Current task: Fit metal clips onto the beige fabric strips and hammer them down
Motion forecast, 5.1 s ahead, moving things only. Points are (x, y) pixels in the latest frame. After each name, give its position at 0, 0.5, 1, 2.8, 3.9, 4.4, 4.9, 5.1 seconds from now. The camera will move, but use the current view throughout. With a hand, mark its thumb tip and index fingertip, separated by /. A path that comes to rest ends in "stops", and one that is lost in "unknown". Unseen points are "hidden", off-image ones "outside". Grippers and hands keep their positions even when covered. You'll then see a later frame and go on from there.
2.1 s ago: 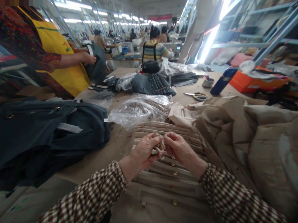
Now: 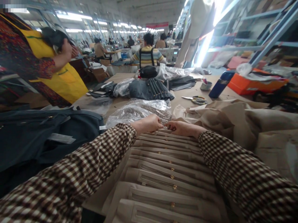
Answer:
left hand: (163, 129)/(160, 130) (165, 132)/(163, 132) (165, 131)/(162, 132) (171, 120)/(164, 123) (162, 130)/(159, 133) (164, 133)/(161, 135) stops
right hand: (170, 135)/(164, 129) (168, 134)/(164, 133) (167, 133)/(166, 136) (165, 122)/(160, 121) (169, 134)/(168, 138) (169, 136)/(166, 138) (167, 135)/(169, 139) (170, 135)/(168, 138)

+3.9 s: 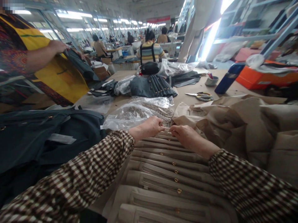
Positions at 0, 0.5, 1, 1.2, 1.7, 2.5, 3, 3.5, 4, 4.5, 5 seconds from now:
left hand: (164, 129)/(161, 133) (167, 133)/(163, 134) (167, 132)/(164, 133) (167, 132)/(163, 133) (163, 125)/(161, 127) (167, 124)/(162, 129) (168, 135)/(163, 138) (167, 136)/(164, 139) (164, 133)/(161, 135) (169, 131)/(168, 133) (167, 140)/(166, 146)
right hand: (173, 133)/(172, 137) (172, 135)/(169, 138) (170, 134)/(172, 138) (173, 134)/(171, 137) (171, 128)/(169, 131) (167, 130)/(168, 131) (174, 138)/(172, 141) (173, 138)/(172, 142) (172, 133)/(169, 135) (171, 122)/(171, 123) (167, 142)/(164, 142)

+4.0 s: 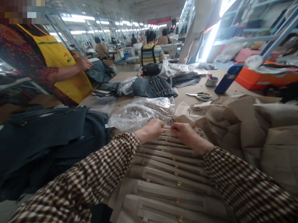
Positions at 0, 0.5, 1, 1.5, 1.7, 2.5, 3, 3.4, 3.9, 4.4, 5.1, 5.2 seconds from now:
left hand: (165, 130)/(163, 132) (170, 128)/(169, 130) (168, 136)/(167, 142) (162, 137)/(161, 140) (162, 137)/(162, 140) (159, 136)/(157, 138) (164, 126)/(162, 128) (164, 126)/(163, 128) (170, 137)/(167, 141) (166, 142)/(165, 146) (165, 141)/(163, 143) (165, 141)/(163, 143)
right hand: (172, 130)/(170, 132) (171, 119)/(172, 121) (168, 138)/(166, 139) (172, 139)/(170, 142) (170, 139)/(170, 142) (171, 138)/(170, 140) (159, 138)/(159, 134) (165, 130)/(164, 129) (170, 138)/(170, 144) (175, 145)/(172, 148) stops

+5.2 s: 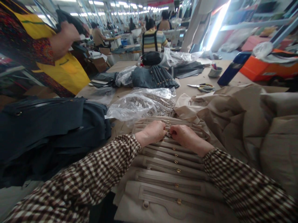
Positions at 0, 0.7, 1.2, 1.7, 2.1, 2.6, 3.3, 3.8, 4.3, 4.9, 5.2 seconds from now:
bunch of beige pull strips with metal clips: hidden (158, 128) (153, 139) (152, 139) (152, 138) (152, 138) (165, 145) hidden hidden (161, 146) (165, 147)
left hand: (165, 132)/(164, 134) (165, 120)/(163, 124) (165, 129)/(161, 134) (160, 138)/(158, 142) (159, 138)/(158, 142) (160, 128)/(161, 132) (174, 128)/(173, 141) (175, 146)/(170, 150) (172, 145)/(169, 147) (175, 132)/(172, 139) (176, 128)/(173, 138)
right hand: (174, 134)/(171, 136) (158, 136)/(160, 133) (163, 130)/(167, 130) (168, 139)/(166, 142) (169, 140)/(166, 142) (164, 136)/(164, 138) (168, 139)/(168, 140) (176, 148)/(176, 151) (179, 147)/(177, 150) (173, 140)/(171, 142) (163, 143)/(164, 140)

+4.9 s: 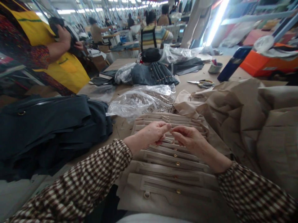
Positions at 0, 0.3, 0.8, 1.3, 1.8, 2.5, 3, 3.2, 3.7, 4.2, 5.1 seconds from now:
bunch of beige pull strips with metal clips: (161, 140) (165, 140) (164, 150) hidden hidden hidden (164, 147) (164, 145) (168, 149) (165, 157) hidden
beige pull strip with metal clip: hidden hidden (177, 140) (174, 146) (174, 146) hidden hidden hidden hidden hidden hidden
beige pull strip with metal clip: hidden hidden hidden hidden hidden hidden hidden hidden hidden (179, 146) (174, 149)
left hand: (174, 126)/(171, 133) (175, 122)/(172, 132) (180, 140)/(174, 147) (175, 147)/(170, 149) (175, 147)/(169, 147) (178, 134)/(174, 138) (167, 119)/(173, 138) (169, 121)/(173, 138) (174, 130)/(176, 143) (186, 142)/(177, 152) (175, 153)/(169, 155)
right hand: (172, 134)/(170, 137) (163, 137)/(163, 134) (178, 141)/(183, 142) (180, 149)/(177, 151) (181, 149)/(178, 152) (174, 139)/(172, 141) (164, 142)/(166, 144) (167, 142)/(172, 145) (172, 139)/(172, 140) (181, 150)/(175, 131) (182, 154)/(178, 156)

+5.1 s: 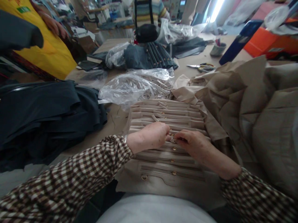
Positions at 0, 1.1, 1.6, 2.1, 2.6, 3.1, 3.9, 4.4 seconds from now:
beige pull strip with metal clip: hidden hidden hidden (177, 139) (173, 146) (170, 145) hidden hidden
left hand: (172, 139)/(166, 141) (165, 135)/(160, 138) (176, 123)/(172, 128) (177, 140)/(172, 146) (173, 145)/(167, 150) (166, 142)/(161, 147) (173, 115)/(176, 129) (181, 155)/(174, 160)
right hand: (179, 139)/(175, 142) (176, 138)/(176, 142) (160, 141)/(164, 142) (180, 141)/(180, 142) (179, 147)/(176, 150) (179, 146)/(177, 149) (168, 134)/(171, 136) (183, 153)/(177, 152)

